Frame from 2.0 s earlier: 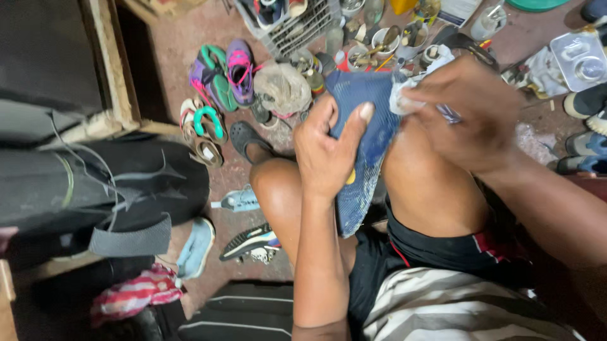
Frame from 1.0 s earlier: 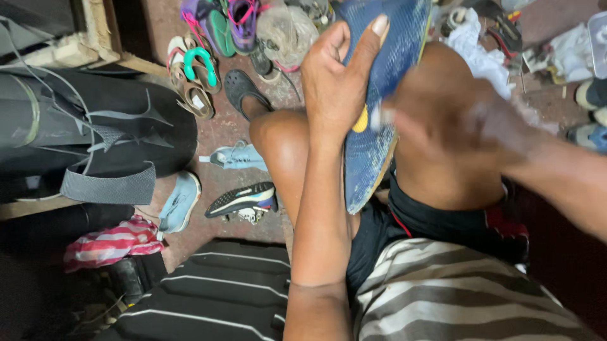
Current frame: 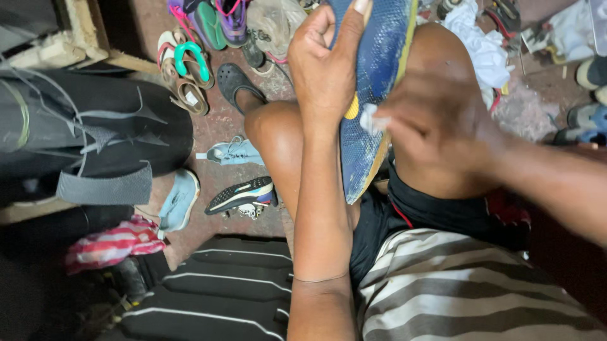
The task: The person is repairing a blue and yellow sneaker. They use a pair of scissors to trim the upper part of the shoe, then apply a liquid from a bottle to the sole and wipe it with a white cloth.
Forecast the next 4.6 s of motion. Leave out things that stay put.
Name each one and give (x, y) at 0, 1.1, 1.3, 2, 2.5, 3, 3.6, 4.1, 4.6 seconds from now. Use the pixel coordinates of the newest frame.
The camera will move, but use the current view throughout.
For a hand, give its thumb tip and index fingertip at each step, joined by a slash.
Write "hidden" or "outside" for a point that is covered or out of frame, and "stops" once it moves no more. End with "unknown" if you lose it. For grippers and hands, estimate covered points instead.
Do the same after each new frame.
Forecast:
blue and yellow sneaker: (376, 87) (377, 72) (377, 70) (375, 54) (366, 54) (364, 49) (370, 51) (366, 57) hidden
small white cloth wad: (372, 118) (372, 139) (361, 175) (387, 35) (369, 28) (362, 77) (361, 120) (360, 95) (356, 170)
right hand: (375, 139)/(369, 130) (388, 153)/(379, 142) (390, 180)/(382, 174) (392, 44)/(401, 26) (379, 40)/(382, 24) (372, 84)/(366, 71) (377, 107)/(366, 97) (387, 128)/(369, 119) (385, 173)/(368, 162)

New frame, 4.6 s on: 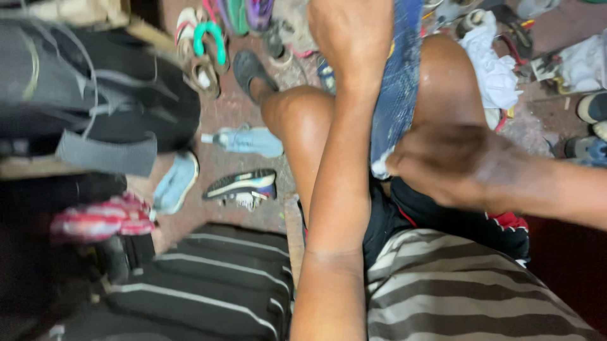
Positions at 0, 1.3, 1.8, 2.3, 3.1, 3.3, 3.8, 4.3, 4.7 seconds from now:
blue and yellow sneaker: hidden (350, 58) (369, 55) (405, 34) (426, 30) (433, 47) (435, 60) stops
dark metal scissors: hidden (498, 107) (498, 107) (493, 110) (551, 82) outside hidden hidden hidden
right hand: (409, 173)/(396, 160) (496, 98)/(493, 99) (472, 127)/(485, 111) (475, 116)/(483, 110) (518, 89)/(528, 94) (548, 43)/(554, 53) (503, 34)/(507, 17) (510, 31)/(524, 26) (508, 31)/(507, 14)

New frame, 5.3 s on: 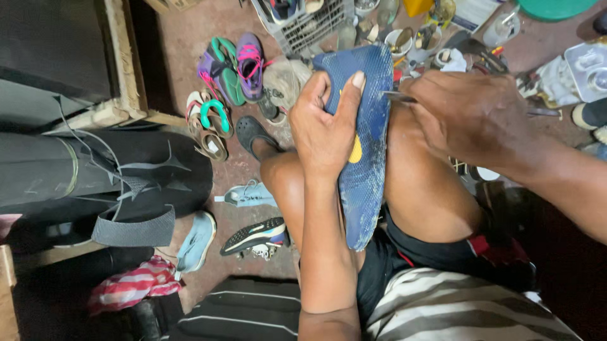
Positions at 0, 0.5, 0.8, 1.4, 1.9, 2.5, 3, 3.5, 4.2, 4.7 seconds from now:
blue and yellow sneaker: (366, 142) (361, 148) (356, 144) (357, 148) (357, 140) (357, 136) (356, 135) (358, 139) stops
dark metal scissors: (403, 98) (396, 122) (378, 135) (360, 148) (346, 164) (357, 161) (344, 187) (345, 161) (321, 189) (303, 213)
left hand: (355, 80)/(330, 110) (351, 82)/(332, 109) (339, 79)/(335, 100) (340, 78)/(335, 100) (336, 74)/(327, 100) (332, 76)/(327, 96) (334, 74)/(336, 95) (340, 78)/(331, 102) (329, 77)/(330, 94) (330, 77)/(336, 82)
right hand: (414, 117)/(409, 108) (410, 115)/(408, 109) (404, 119)/(402, 112) (393, 124)/(388, 113) (390, 141)/(387, 128) (393, 145)/(391, 135) (392, 158)/(395, 148) (393, 144)/(391, 135) (387, 177)/(383, 166) (386, 179)/(377, 173)

